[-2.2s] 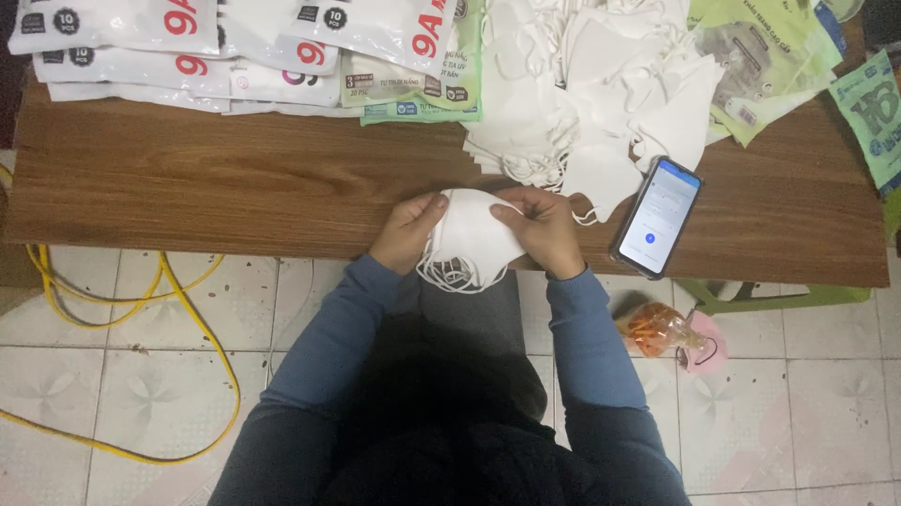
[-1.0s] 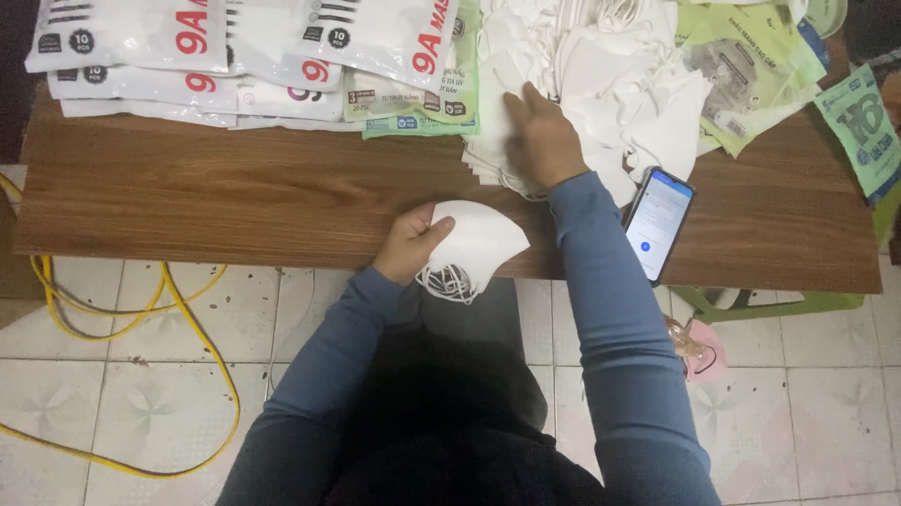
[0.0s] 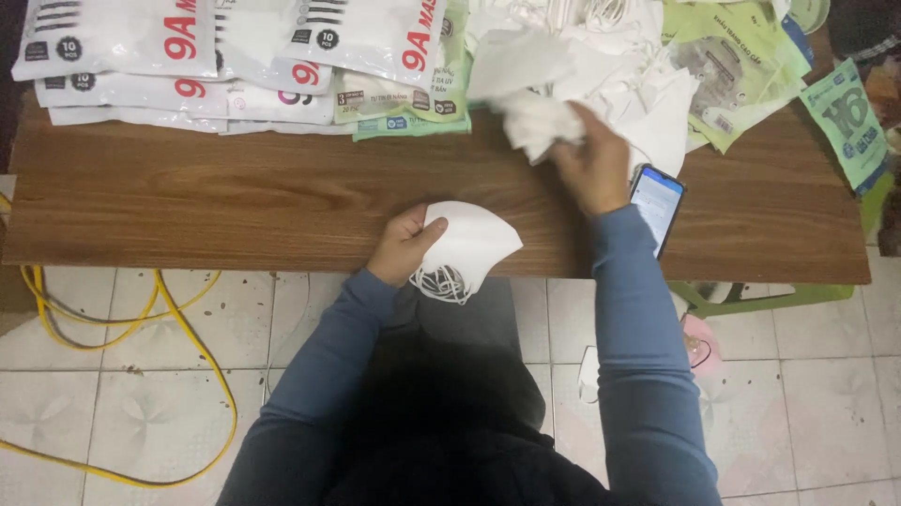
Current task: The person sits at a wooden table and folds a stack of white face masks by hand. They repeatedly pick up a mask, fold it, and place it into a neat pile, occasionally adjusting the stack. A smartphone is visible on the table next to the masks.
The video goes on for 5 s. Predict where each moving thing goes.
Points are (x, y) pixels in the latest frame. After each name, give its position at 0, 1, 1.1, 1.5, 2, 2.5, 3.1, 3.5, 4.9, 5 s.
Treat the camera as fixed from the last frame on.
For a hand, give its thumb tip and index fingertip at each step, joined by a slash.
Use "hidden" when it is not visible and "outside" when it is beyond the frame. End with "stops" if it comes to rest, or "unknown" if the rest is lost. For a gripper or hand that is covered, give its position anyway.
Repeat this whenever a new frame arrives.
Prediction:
loose bunch of white masks: (542, 124) (551, 154) stops
white face mask: hidden (545, 146) (545, 146) (542, 182) (467, 232) (474, 236) (476, 236) (456, 230) hidden hidden
white face mask: hidden hidden hidden hidden (541, 152) (541, 152) (544, 159) (523, 215) (478, 238) (476, 236)
left hand: (446, 218)/(453, 222) (447, 216)/(454, 220) (447, 217)/(455, 221) (444, 211)/(453, 211) (438, 210)/(450, 207) (442, 216)/(452, 211) (445, 215)/(453, 210) (444, 212)/(452, 210) (447, 224)/(434, 183) (441, 223)/(446, 201)
right hand: (558, 144)/(566, 103) (563, 147)/(575, 128) (562, 145)/(569, 129) (575, 157)/(580, 144) (497, 209)/(495, 202) (562, 151)/(560, 123) (563, 156)/(572, 135) (532, 196)/(535, 180) (535, 175)/(539, 162) (570, 147)/(583, 119)

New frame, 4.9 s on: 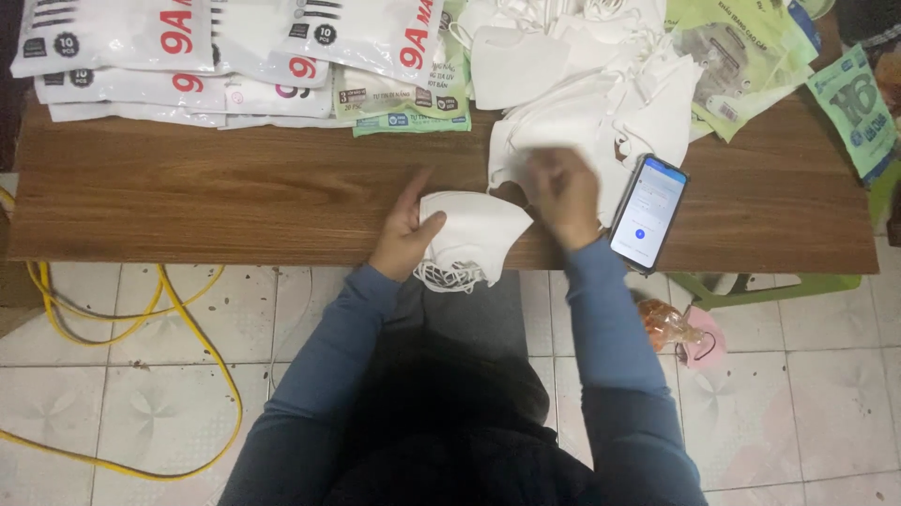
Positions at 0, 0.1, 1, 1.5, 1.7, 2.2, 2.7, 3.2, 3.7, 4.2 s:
stack of folded white masks: (469, 240) (467, 238) (467, 237) (466, 238) (468, 237) (469, 242) (466, 238) (459, 246) (450, 263) (438, 239)
white face mask: hidden (539, 137) (556, 143) (473, 227) (475, 226) (476, 231) (475, 227) hidden hidden hidden
white face mask: hidden hidden hidden (552, 140) (552, 140) (548, 140) (563, 163) (461, 234) (460, 246) hidden
left hand: (445, 216)/(432, 174) (439, 214)/(444, 192) (447, 222)/(454, 209) (444, 204)/(451, 204) (445, 205)/(450, 207) (447, 208)/(452, 211) (447, 206)/(452, 209) (455, 215)/(458, 212) (438, 238)/(436, 216) (385, 206)/(420, 223)
right hand: (534, 165)/(537, 151) (569, 136)/(582, 107) (610, 131)/(615, 122) (507, 199)/(507, 190) (568, 135)/(574, 109) (558, 142)/(567, 122) (578, 158)/(589, 157) (466, 231)/(480, 220) (482, 266)/(468, 245) (445, 252)/(460, 210)

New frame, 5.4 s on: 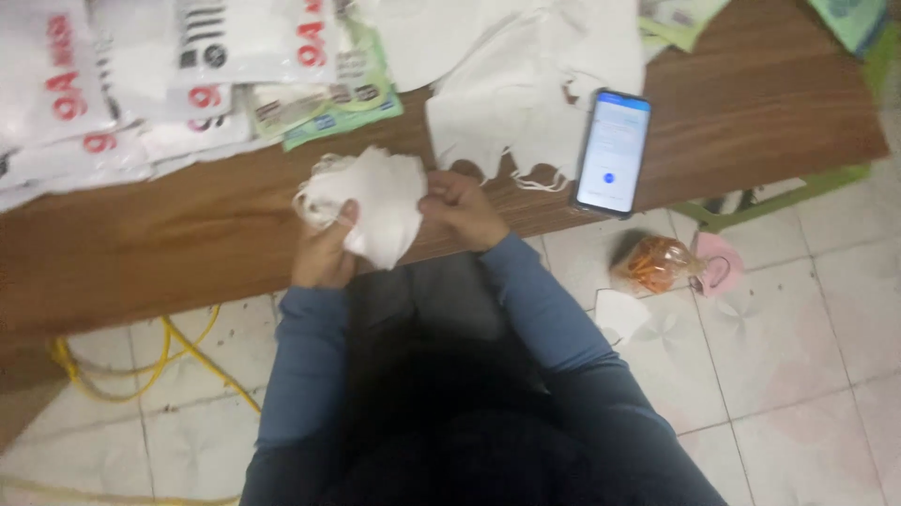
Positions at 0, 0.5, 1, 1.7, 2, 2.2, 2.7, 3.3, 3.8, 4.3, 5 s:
left hand: (358, 192)/(341, 173) (345, 207)/(343, 182) (341, 209)/(345, 185) (344, 211)/(348, 186) (345, 211)/(349, 186) (347, 211)/(349, 185) (350, 212)/(350, 185) stops
right hand: (419, 200)/(411, 175) (420, 210)/(410, 177) (428, 201)/(429, 193) (426, 206)/(421, 181) (418, 202)/(414, 167) (421, 207)/(415, 178) (424, 201)/(414, 178) (412, 218)/(408, 183) (414, 214)/(409, 187) (408, 213)/(412, 160) (413, 207)/(405, 179)

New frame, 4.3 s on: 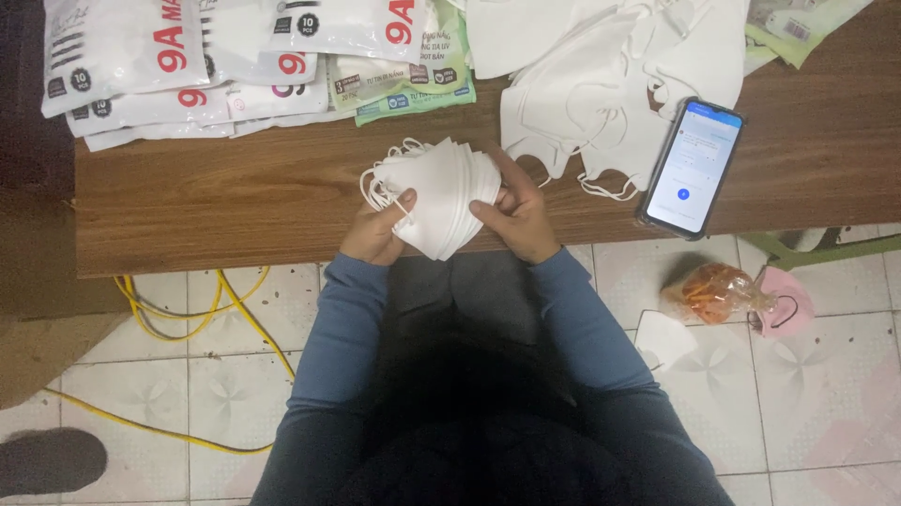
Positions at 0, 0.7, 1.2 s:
left hand: (416, 192)/(413, 162) (421, 192)/(419, 161) (436, 200)/(426, 176)
right hand: (471, 201)/(483, 149) (477, 196)/(473, 167) (472, 197)/(510, 133)

